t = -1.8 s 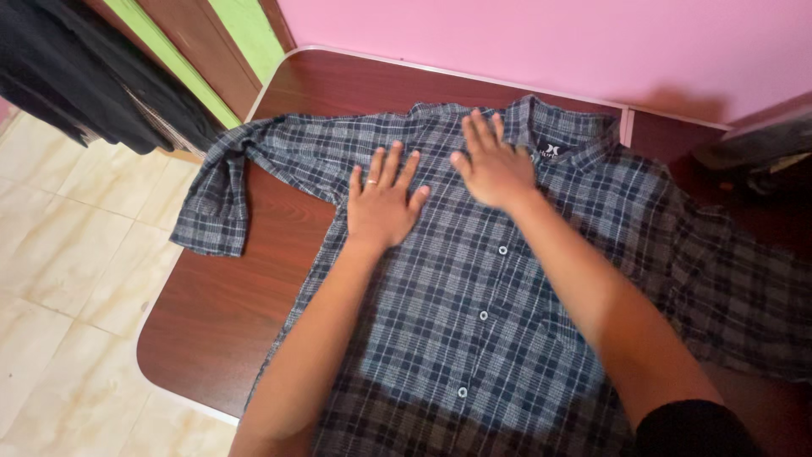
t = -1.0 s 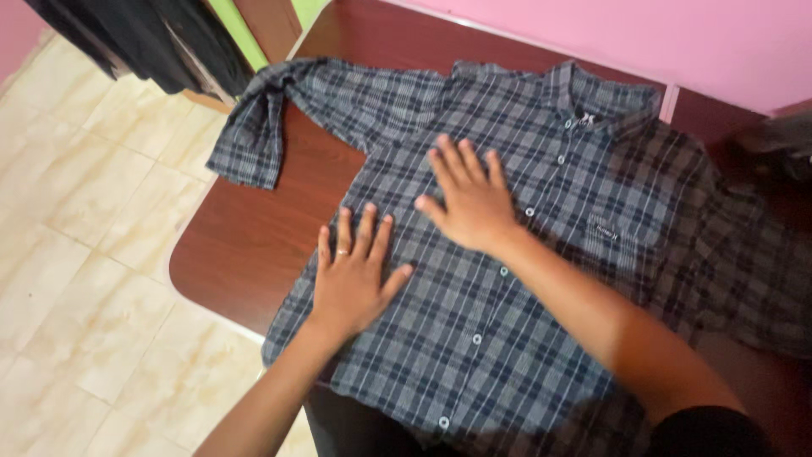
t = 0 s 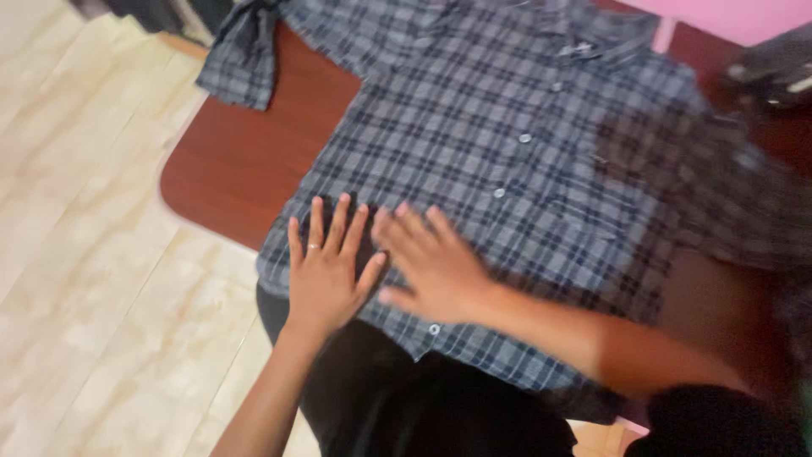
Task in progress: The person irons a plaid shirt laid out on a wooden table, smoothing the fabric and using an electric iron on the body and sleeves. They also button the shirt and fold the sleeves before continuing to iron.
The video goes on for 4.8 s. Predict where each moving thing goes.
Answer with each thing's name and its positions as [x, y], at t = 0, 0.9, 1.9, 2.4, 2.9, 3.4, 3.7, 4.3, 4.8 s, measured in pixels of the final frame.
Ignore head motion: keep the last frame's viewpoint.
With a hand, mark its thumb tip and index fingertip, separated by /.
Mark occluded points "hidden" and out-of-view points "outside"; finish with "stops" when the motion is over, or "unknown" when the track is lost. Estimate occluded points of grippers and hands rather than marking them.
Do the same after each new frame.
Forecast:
black and silver electric iron: [774, 79] outside [493, 78] [515, 88] [509, 101] [469, 117] [447, 127] [421, 150] [411, 160]
left hand: [382, 257]/[361, 208] [515, 167]/[505, 114] [411, 67]/[399, 26] [412, 67]/[397, 28] [428, 93]/[418, 35] [412, 206]/[386, 156] [406, 207]/[375, 157] [362, 251]/[319, 206] [363, 251]/[321, 207]
right hand: [383, 297]/[382, 227] outside [496, 37]/[514, 50] [519, 48]/[560, 17] [511, 51]/[542, 10] [469, 89]/[470, 34] [441, 91]/[449, 52] [411, 120]/[412, 89] [403, 133]/[401, 104]

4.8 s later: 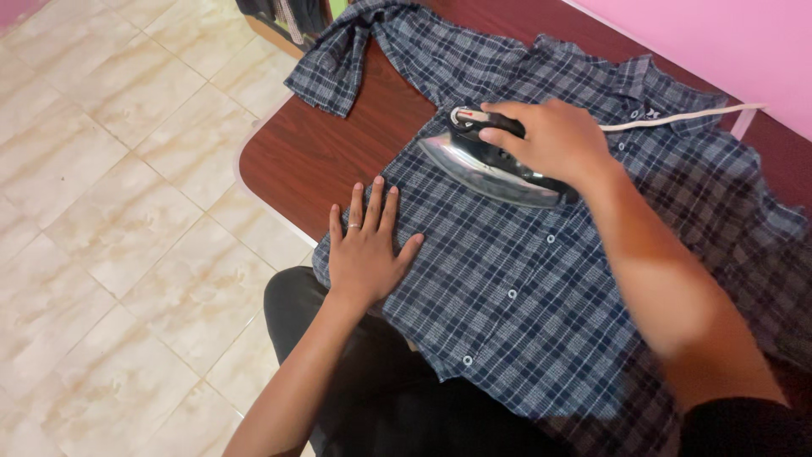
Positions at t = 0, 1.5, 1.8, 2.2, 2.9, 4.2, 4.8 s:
black and silver electric iron: [492, 160] [482, 234] [470, 257] [466, 258] [449, 235] [421, 223] [436, 203]
left hand: [419, 236]/[390, 187] [374, 226]/[357, 194] [327, 267]/[303, 251] [323, 275]/[330, 262] [312, 281]/[319, 289] [320, 293]/[328, 304] [317, 294]/[323, 310]
right hand: [486, 136]/[488, 111] [489, 207]/[504, 207] [476, 243]/[499, 236] [476, 247]/[498, 239] [449, 201]/[475, 207] [412, 187]/[458, 200] [432, 180]/[470, 177]

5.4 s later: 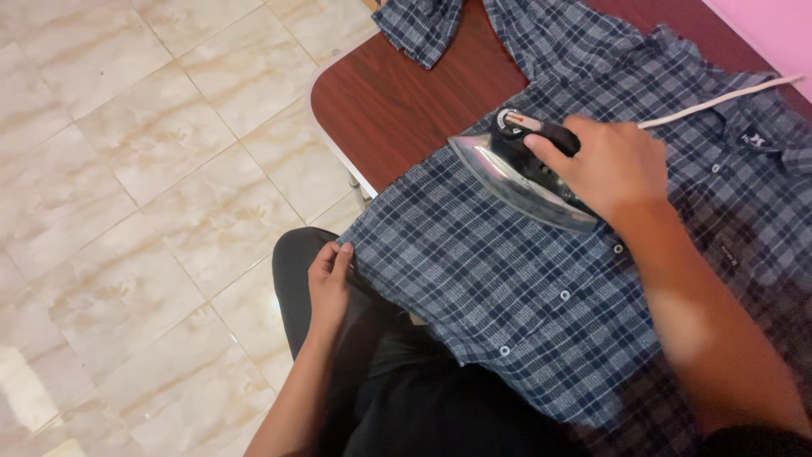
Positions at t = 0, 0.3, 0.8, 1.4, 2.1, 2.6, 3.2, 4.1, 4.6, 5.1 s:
black and silver electric iron: [525, 171] [558, 158] [569, 145] [562, 158] [530, 197] [493, 226] [489, 230] [456, 207] [526, 210] [584, 201]
left hand: [348, 246]/[350, 262] [401, 252]/[383, 215] [519, 209]/[493, 151] [508, 219]/[480, 155] [408, 224]/[374, 185] [381, 250]/[385, 234] [353, 247]/[352, 247] [350, 247]/[346, 252] [354, 242]/[347, 248] [486, 228]/[484, 182]
right hand: [533, 141]/[569, 150] [573, 126]/[607, 140] [577, 117]/[607, 123] [555, 137]/[597, 138] [535, 195]/[571, 181] [490, 239]/[529, 209] [487, 236]/[523, 208] [448, 192]/[493, 186] [523, 193]/[548, 175] [580, 191]/[596, 192]

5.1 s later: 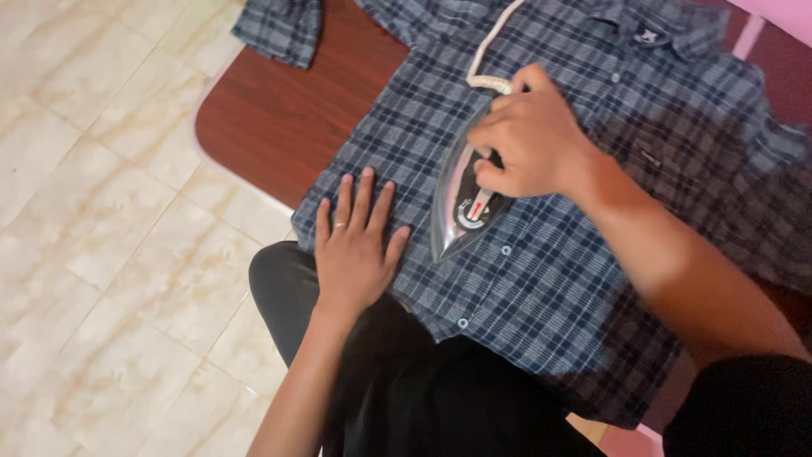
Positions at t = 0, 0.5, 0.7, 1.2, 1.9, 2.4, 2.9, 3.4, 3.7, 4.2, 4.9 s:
black and silver electric iron: [467, 188] [530, 114] [555, 68] outside outside outside outside outside outside stops
blue-grey plaid shirt: [546, 206] [546, 206] [546, 206] [546, 206] [546, 206] [546, 206] [546, 206] [546, 206] [546, 206] [521, 186] [518, 190]
left hand: [405, 229]/[387, 185] [408, 231]/[386, 179] [410, 233]/[388, 179] [495, 212]/[475, 149] [518, 200]/[514, 136] [505, 206]/[503, 144] [556, 76]/[544, 66] [587, 34]/[583, 3] [597, 8]/outside [627, 44]/[638, 19] [636, 36]/[633, 34]
right hand: [477, 166]/[493, 162] [527, 99]/[539, 95] [549, 47]/[558, 45] outside outside outside outside outside [749, 90]/[770, 78] [654, 48]/[661, 42] [639, 47]/[650, 41]

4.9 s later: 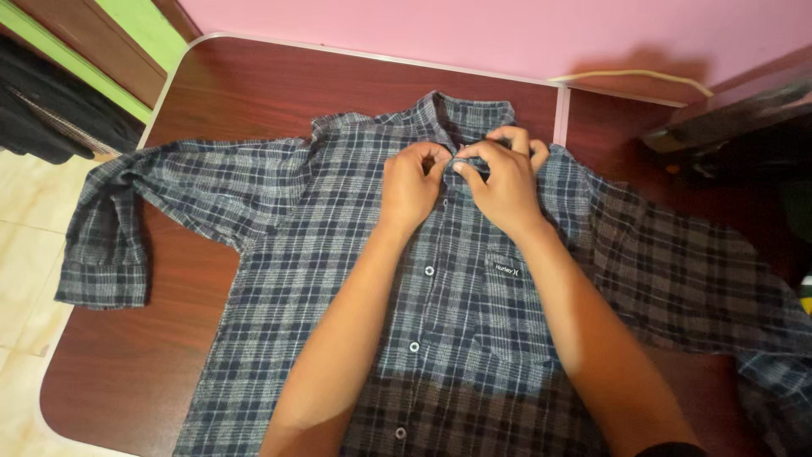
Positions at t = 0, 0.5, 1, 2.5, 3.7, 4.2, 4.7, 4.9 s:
right hand: [453, 168]/[458, 161] [454, 154]/[464, 147] [455, 148]/[465, 143] [450, 168]/[468, 152] [461, 148]/[463, 145] [469, 146]/[459, 144] [447, 160]/[455, 153] [444, 161]/[452, 155]

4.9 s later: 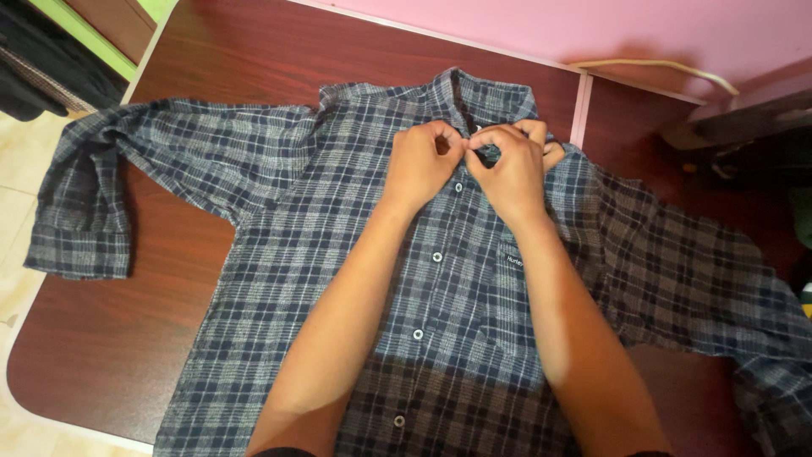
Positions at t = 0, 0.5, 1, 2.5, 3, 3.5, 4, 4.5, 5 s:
left hand: [463, 143]/[457, 146] [461, 139]/[459, 142] [467, 142]/[463, 141] [480, 154]/[465, 151] [473, 153]/[464, 143] stops
right hand: [462, 153]/[470, 148] [463, 156]/[474, 148] [466, 158]/[484, 140] [481, 143]/[490, 137] [481, 146]/[488, 134] [475, 143]/[479, 138] [477, 144]/[482, 137] [471, 148]/[478, 139] [482, 142]/[486, 139]

